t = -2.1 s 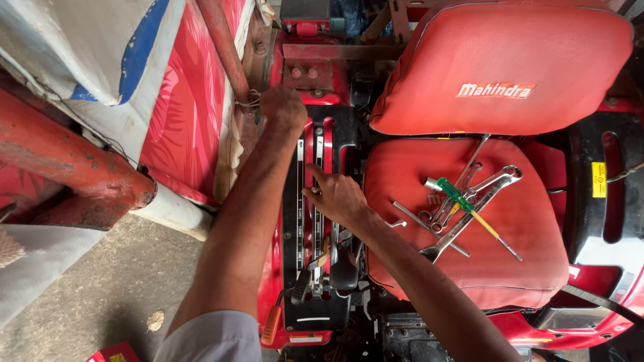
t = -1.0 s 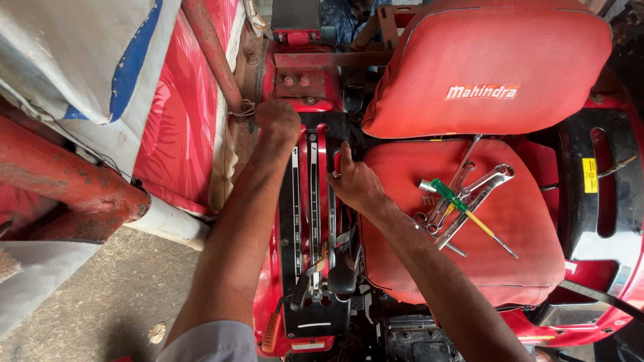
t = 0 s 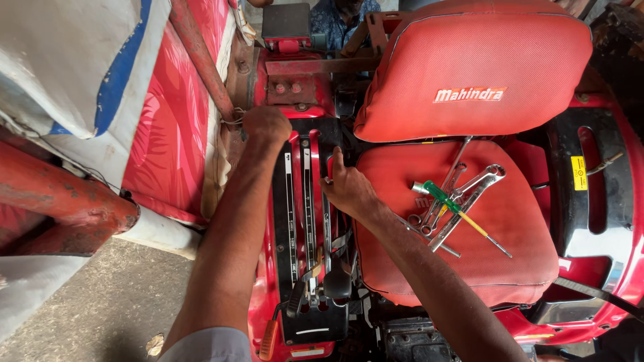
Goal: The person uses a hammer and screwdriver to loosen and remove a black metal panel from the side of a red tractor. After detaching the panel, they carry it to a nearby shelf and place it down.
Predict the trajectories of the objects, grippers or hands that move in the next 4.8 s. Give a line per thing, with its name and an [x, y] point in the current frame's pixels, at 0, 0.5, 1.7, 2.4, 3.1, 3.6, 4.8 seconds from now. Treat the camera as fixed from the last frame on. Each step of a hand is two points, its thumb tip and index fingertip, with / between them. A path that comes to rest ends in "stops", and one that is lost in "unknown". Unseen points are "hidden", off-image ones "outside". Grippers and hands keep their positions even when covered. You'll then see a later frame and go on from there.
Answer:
green-handled screwdriver with yellow shaft: [464, 216] [464, 216] [464, 216] [464, 216] [464, 216] [464, 216] [428, 204]
chrome ring spanner with yellow label: hidden hidden [439, 195] [413, 252] [425, 240] [484, 250] [501, 210]
left hand: [282, 125]/[273, 127] [283, 124]/[275, 128] [379, 182]/[376, 179] outside outside/[315, 355] outside [438, 206]/[439, 201]
right hand: [324, 183]/[343, 149] [323, 183]/[344, 148] [408, 146]/[400, 145] [393, 251]/[386, 245] [405, 239]/[400, 236] [484, 195]/[485, 199] [514, 203]/[517, 198]

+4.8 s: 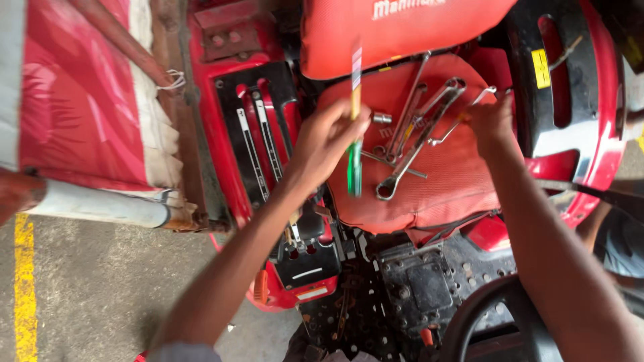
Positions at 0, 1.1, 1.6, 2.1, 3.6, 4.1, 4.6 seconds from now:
green-handled screwdriver with yellow shaft: [355, 119] [307, 152] [314, 166] [318, 169] [309, 166] stops
chrome ring spanner with yellow label: [463, 117] [437, 106] stops
control lever with black knob: hidden [260, 219] [242, 176] stops
left hand: [367, 119]/[371, 115] [253, 205]/[262, 204] [229, 172]/[240, 167] [266, 170]/[274, 162] [273, 168]/[288, 161] [271, 165]/[285, 163] [221, 156]/[233, 134]
right hand: [476, 107]/[479, 101] [325, 172]/[326, 167] [333, 179]/[328, 170] [330, 178]/[327, 169] [322, 177]/[320, 161] [317, 159]/[316, 172] [316, 167]/[313, 170]

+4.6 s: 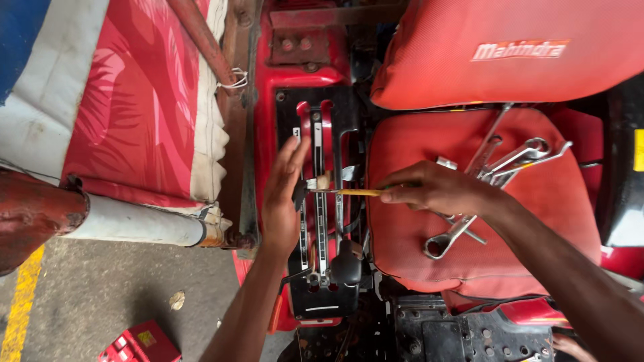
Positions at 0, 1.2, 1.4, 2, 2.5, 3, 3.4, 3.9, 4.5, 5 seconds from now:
green-handled screwdriver with yellow shaft: [368, 192] [362, 195] [362, 197] [366, 188] [384, 186] [384, 189] [379, 188] [378, 189] [376, 189] [381, 199]
left hand: [289, 167]/[304, 141] [292, 141]/[320, 127] [290, 139]/[321, 126] [338, 180]/[341, 175] [342, 192]/[344, 180] [344, 193]/[339, 189] [320, 147]/[339, 160] [321, 146]/[343, 166] [318, 144]/[340, 163] [348, 181]/[349, 175]
right hand: [384, 201]/[375, 200] [378, 201]/[369, 200] [374, 210]/[368, 203] [373, 189]/[379, 198] [414, 154]/[392, 144] [472, 164]/[454, 173] [466, 172]/[441, 185] [464, 171]/[441, 196] [462, 177]/[436, 201] [471, 184]/[456, 188]

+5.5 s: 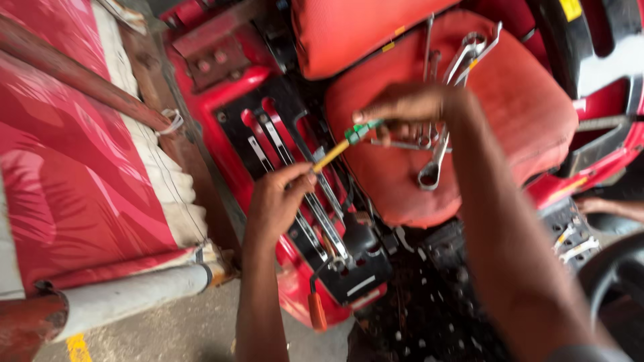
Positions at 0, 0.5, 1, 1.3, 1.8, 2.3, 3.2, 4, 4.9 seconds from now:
green-handled screwdriver with yellow shaft: [344, 145] [348, 152] [351, 179] [345, 180] [346, 177] [344, 174] [351, 173] [345, 170] [351, 170]
left hand: [316, 178]/[315, 168] [310, 211]/[309, 191] [318, 179]/[337, 166] [314, 183]/[330, 162] [318, 179]/[331, 158] [316, 180]/[324, 154] [317, 178]/[327, 153] [315, 175]/[331, 152] [313, 177]/[332, 152]
right hand: [355, 121]/[370, 138] [368, 143]/[373, 153] [367, 171]/[379, 180] [362, 192]/[341, 176] [368, 189]/[344, 172] [371, 182]/[340, 171] [375, 176]/[370, 177] [383, 169]/[344, 163] [370, 175]/[362, 175]

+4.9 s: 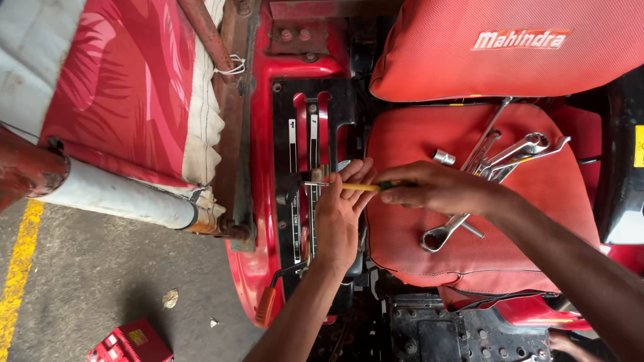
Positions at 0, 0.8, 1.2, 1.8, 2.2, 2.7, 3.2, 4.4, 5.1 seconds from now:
green-handled screwdriver with yellow shaft: [368, 187] [370, 189] [368, 183] [372, 189] [376, 185] [381, 181] [388, 184] [395, 186] [390, 182]
left hand: [331, 176]/[360, 162] [343, 178]/[364, 170] [340, 175]/[366, 165] [347, 177]/[367, 166] [348, 172]/[363, 162] [349, 175]/[359, 156] [352, 178]/[359, 157] [357, 173]/[370, 162] [352, 176]/[357, 159]
right hand: [384, 201]/[376, 197] [394, 203]/[388, 182] [403, 201]/[388, 172] [404, 206]/[400, 188] [407, 197]/[405, 187] [425, 174]/[425, 186] [429, 173]/[432, 184] [441, 191]/[440, 185] [439, 178]/[435, 190]

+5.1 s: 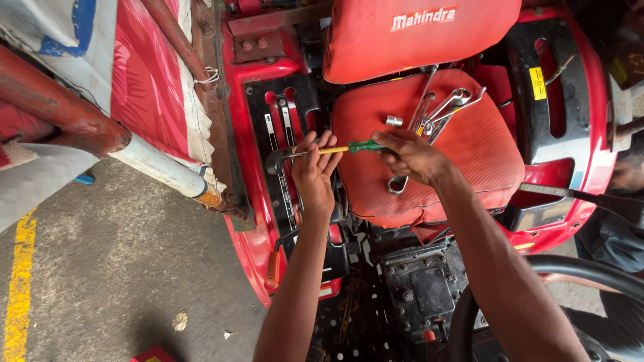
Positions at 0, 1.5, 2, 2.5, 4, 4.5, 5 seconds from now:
green-handled screwdriver with yellow shaft: [342, 149] [340, 149] [341, 151] [341, 151] [341, 154] [342, 165] [349, 162]
left hand: [311, 146]/[313, 135] [309, 150]/[311, 138] [317, 152]/[316, 135] [313, 154]/[311, 137] [284, 164]/[283, 152] [283, 164]/[284, 157] [283, 162]/[286, 163]
right hand: [376, 136]/[378, 148] [376, 138]/[377, 147] [370, 144]/[373, 145] [374, 138]/[375, 146] [374, 148]/[374, 147] [366, 161]/[363, 152] [384, 149]/[375, 148]

